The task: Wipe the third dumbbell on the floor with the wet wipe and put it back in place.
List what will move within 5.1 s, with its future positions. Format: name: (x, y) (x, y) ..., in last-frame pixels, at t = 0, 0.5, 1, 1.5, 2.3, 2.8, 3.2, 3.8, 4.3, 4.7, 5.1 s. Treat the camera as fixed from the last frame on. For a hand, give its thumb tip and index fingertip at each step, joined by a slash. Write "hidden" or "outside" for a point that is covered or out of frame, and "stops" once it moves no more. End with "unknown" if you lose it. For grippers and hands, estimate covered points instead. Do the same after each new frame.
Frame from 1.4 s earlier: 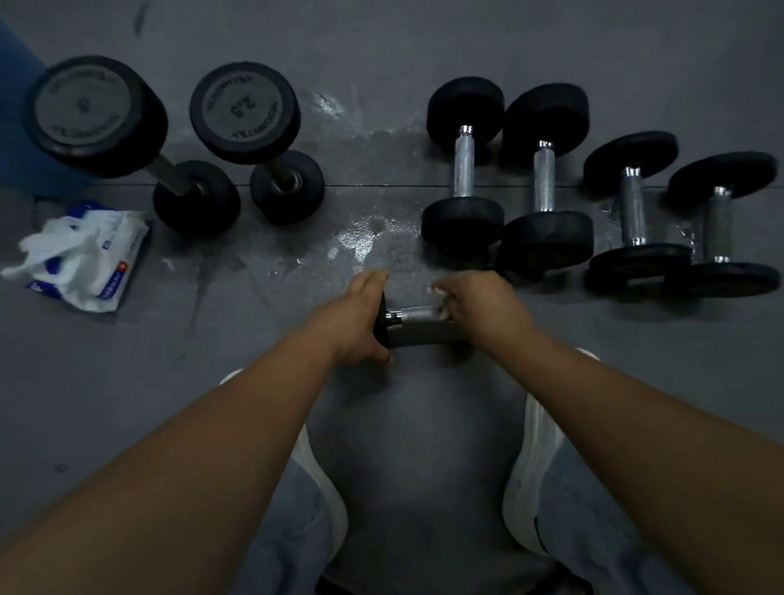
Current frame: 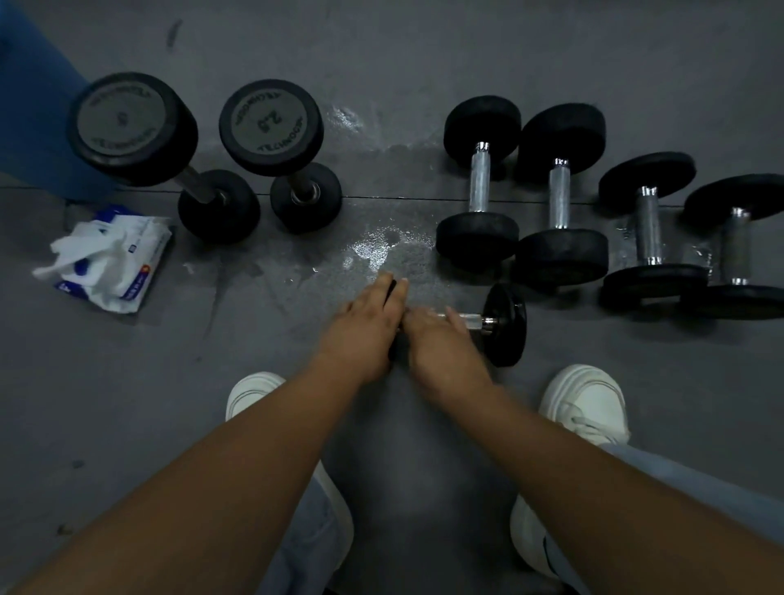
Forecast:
small black dumbbell with chrome handle: (456, 323) (451, 330) (448, 345) (448, 338) (445, 310) (448, 316) stops
crumpled white wet wipe: hidden (432, 328) (416, 334) hidden hidden hidden (413, 315) (438, 299) hidden hidden hidden
left hand: (390, 352)/(401, 271) (397, 365)/(407, 265) (395, 389)/(400, 306) (394, 380)/(397, 295) (386, 339)/(395, 268) (398, 364)/(394, 262) (394, 358)/(399, 275) (404, 358)/(402, 274) (394, 358)/(395, 271) stops
right hand: (418, 339)/(403, 321) (424, 337)/(428, 327) (427, 368)/(415, 344) (436, 343)/(428, 334) (432, 325)/(424, 297) (437, 320)/(435, 309) (431, 336)/(418, 319) (448, 322)/(434, 298) (444, 318)/(432, 311) (428, 344)/(416, 324) (438, 328)/(440, 302)

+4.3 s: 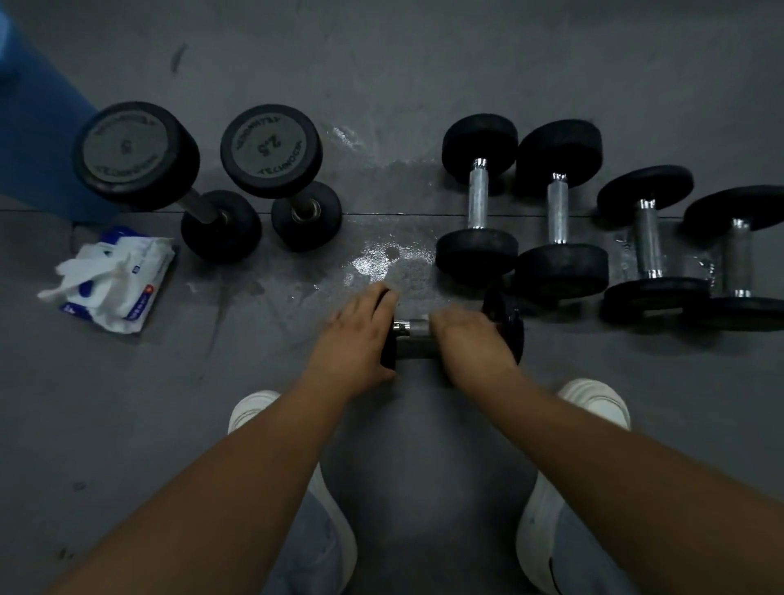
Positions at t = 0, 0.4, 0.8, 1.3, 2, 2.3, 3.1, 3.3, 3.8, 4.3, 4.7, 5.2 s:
small black dumbbell with chrome handle: (448, 329) (448, 332) (449, 333) (450, 326) (452, 330) (451, 326) (451, 323) (450, 324) (449, 325) (449, 325) (449, 327) (452, 348)
crumpled white wet wipe: hidden hidden hidden hidden hidden hidden hidden (455, 304) (420, 333) (421, 318) (413, 344) (417, 355)
left hand: (395, 376)/(395, 289) (391, 369)/(393, 290) (393, 375)/(396, 294) (398, 374)/(392, 283) (395, 368)/(397, 291) (393, 369)/(395, 286) (394, 369)/(396, 289) (394, 369)/(396, 288) (395, 368)/(395, 288) (395, 372)/(395, 282) (413, 355)/(395, 290) (415, 371)/(392, 298)
right hand: (444, 335)/(433, 328) (428, 362)/(417, 341) (438, 346)/(440, 318) (450, 329)/(439, 324) (430, 347)/(420, 335) (430, 332)/(420, 327) (430, 331)/(422, 325) (421, 349)/(431, 314) (427, 327)/(434, 326) (445, 327)/(435, 321) (429, 349)/(415, 338) (433, 367)/(424, 346)

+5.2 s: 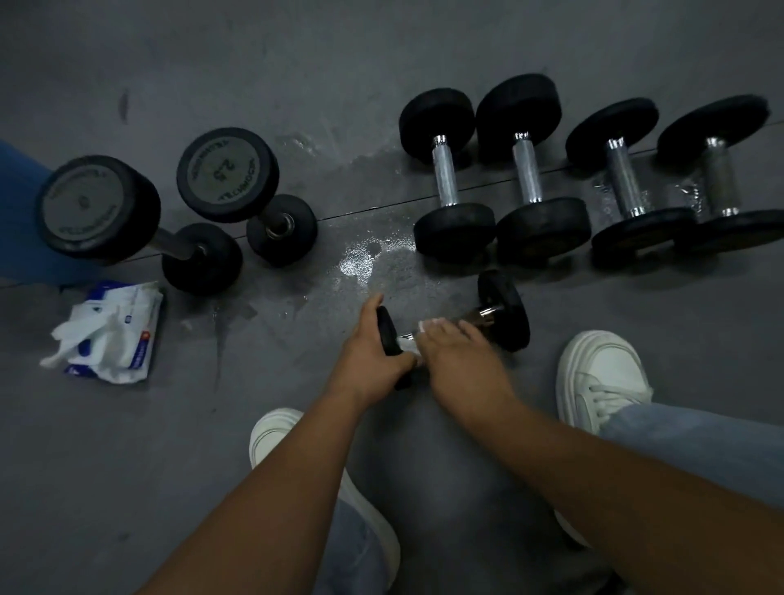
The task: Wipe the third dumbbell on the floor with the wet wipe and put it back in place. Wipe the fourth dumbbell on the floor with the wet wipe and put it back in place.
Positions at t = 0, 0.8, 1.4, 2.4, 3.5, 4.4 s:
small black dumbbell with chrome handle: (448, 329) (435, 314) (363, 309) (358, 190) (340, 160) (340, 160)
black dumbbell with chrome handle: (446, 173) (446, 173) (446, 173) (446, 173) (446, 173) (439, 202)
crumpled white wet wipe: (415, 343) (459, 260) hidden hidden hidden hidden
left hand: (416, 359)/(380, 293) (400, 319)/(374, 247) (388, 344)/(394, 259) (405, 212)/(384, 110) (470, 264)/(462, 202) (417, 256)/(431, 244)
right hand: (433, 352)/(422, 333) (466, 251)/(459, 242) (501, 306)/(471, 263) (463, 147)/(428, 83) (504, 179)/(486, 129) (426, 212)/(410, 207)

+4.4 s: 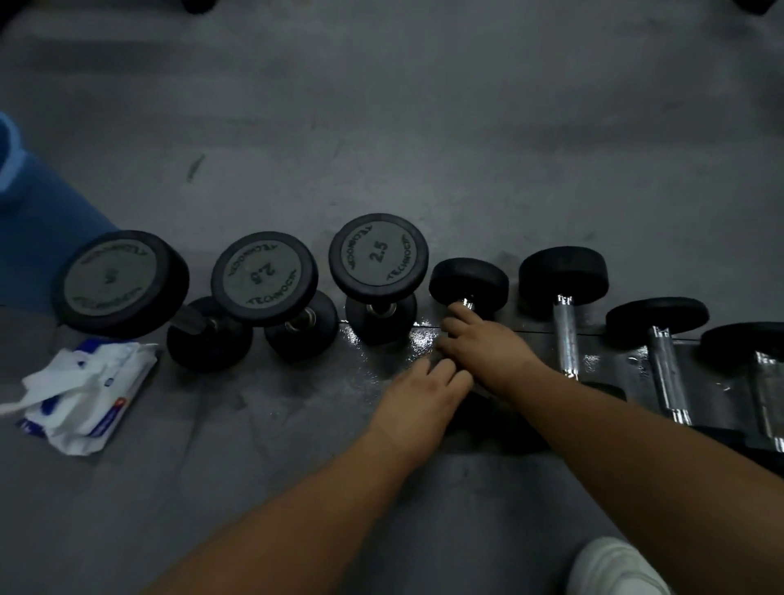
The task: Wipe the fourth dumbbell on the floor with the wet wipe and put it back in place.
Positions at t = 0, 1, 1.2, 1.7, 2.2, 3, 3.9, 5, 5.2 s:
black dumbbell with chrome handle: (469, 343) (466, 553) (461, 551) (461, 546) (463, 537) (461, 533) (463, 540) (462, 532) (461, 530)
crumpled white wet wipe: hidden (432, 558) (435, 554) (403, 549) (410, 527) (411, 571) (412, 522) (413, 557) (415, 553)
left hand: (436, 407)/(453, 397) (348, 578)/(374, 485) outside/(377, 489) outside/(381, 484) outside/(381, 479) outside/(382, 478) (388, 594)/(382, 477) stops
right hand: (453, 352)/(438, 341) (451, 555)/(446, 537) (457, 553)/(451, 545) (411, 559)/(399, 528) outside/(402, 560) (400, 580)/(394, 569) (411, 539)/(411, 521) (391, 557)/(379, 540) (386, 564)/(382, 534)

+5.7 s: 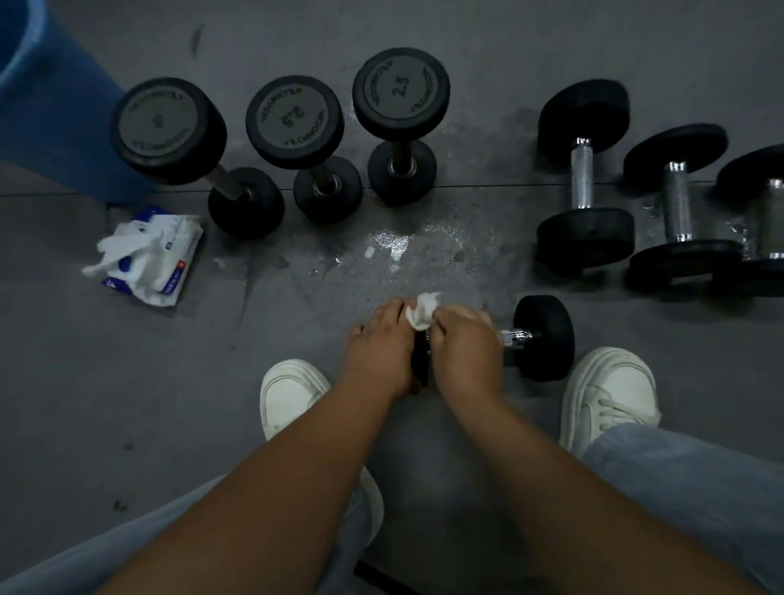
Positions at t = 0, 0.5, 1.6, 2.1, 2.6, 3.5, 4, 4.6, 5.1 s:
crumpled white wet wipe: (424, 310) (438, 333) (449, 353) (451, 359) (433, 364) (432, 317) (431, 326) (429, 333) (437, 365)
right hand: (439, 327)/(431, 332) (447, 397)/(432, 345) (423, 365)/(410, 350) (429, 360)/(417, 355) (434, 344)/(430, 327) (438, 366)/(436, 322) (434, 365)/(432, 321) (433, 355)/(425, 332) (428, 352)/(413, 340)

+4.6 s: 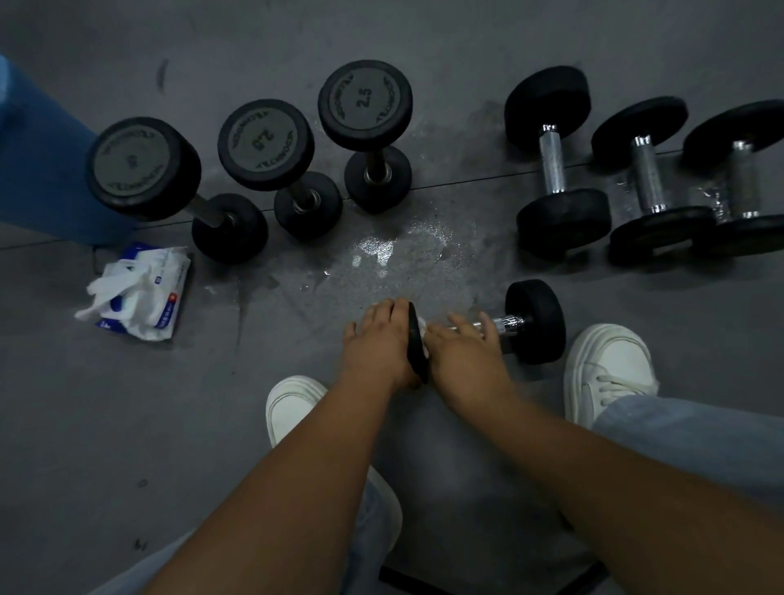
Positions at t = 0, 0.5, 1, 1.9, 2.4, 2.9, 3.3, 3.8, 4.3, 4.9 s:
crumpled white wet wipe: (424, 334) (435, 364) (461, 367) (489, 330) (484, 330) (504, 316) (510, 321) (505, 348) (496, 345) (499, 312)
right hand: (430, 354)/(420, 333) (426, 353)/(409, 343) (458, 369)/(446, 356) (508, 345)/(493, 325) (507, 333)/(505, 286) (499, 358)/(500, 327) (483, 362)/(497, 309) (487, 379)/(488, 338) (490, 351)/(504, 329) (500, 312)/(483, 315)

